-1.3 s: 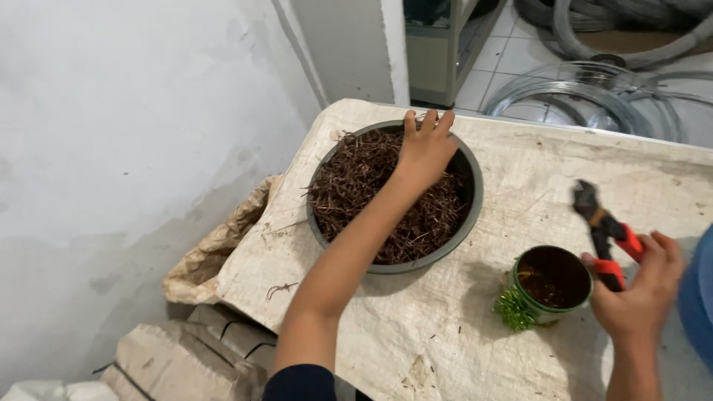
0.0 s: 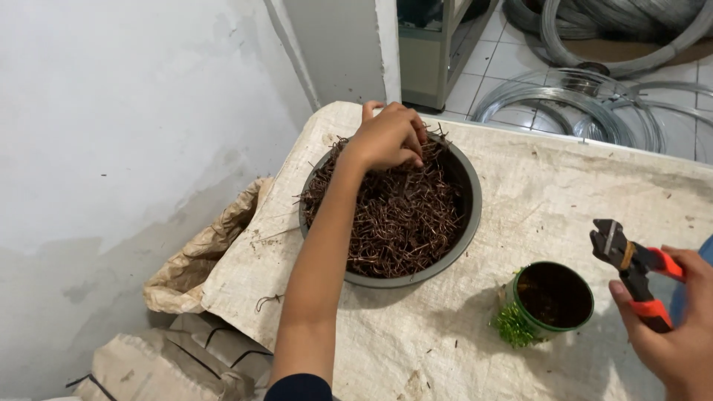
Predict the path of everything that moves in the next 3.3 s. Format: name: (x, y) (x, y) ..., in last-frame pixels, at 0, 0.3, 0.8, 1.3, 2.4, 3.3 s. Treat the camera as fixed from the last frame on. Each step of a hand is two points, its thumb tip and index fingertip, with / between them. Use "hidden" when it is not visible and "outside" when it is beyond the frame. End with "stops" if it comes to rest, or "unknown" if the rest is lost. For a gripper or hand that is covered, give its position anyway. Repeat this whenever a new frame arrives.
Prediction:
red-handled wire cutters: (631, 263) (634, 261) (642, 265) (654, 253) (644, 240) (657, 230)
small bent brown wire piece: hidden hidden hidden (581, 151) (578, 195) (578, 198)
left hand: (424, 165)/(420, 160) (412, 159)/(408, 153) (447, 129)/(442, 125) (550, 158)/(546, 148) (549, 217)/(540, 204) (556, 212)/(552, 207)
right hand: (616, 285)/(663, 251) (613, 282)/(657, 252) (617, 285)/(660, 261) (626, 284)/(679, 256) (623, 271)/(697, 250) (666, 279)/(708, 241)

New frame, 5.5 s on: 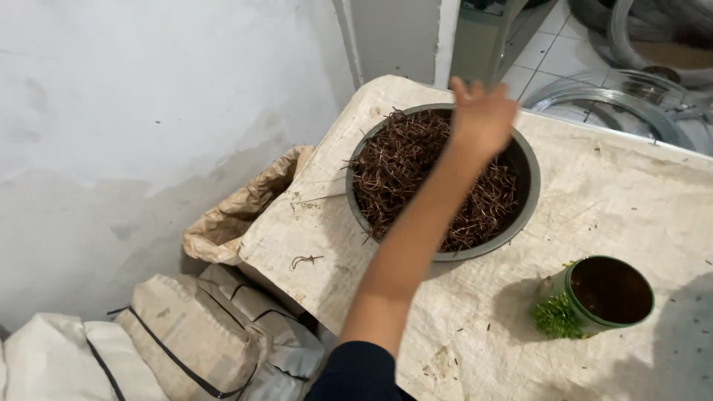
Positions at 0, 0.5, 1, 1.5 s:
small bent brown wire piece: hidden (505, 121) (649, 123) (690, 208)
left hand: (493, 133)/(499, 133) (501, 125)/(507, 113) (622, 143)/(625, 122) (655, 207)/(661, 194)

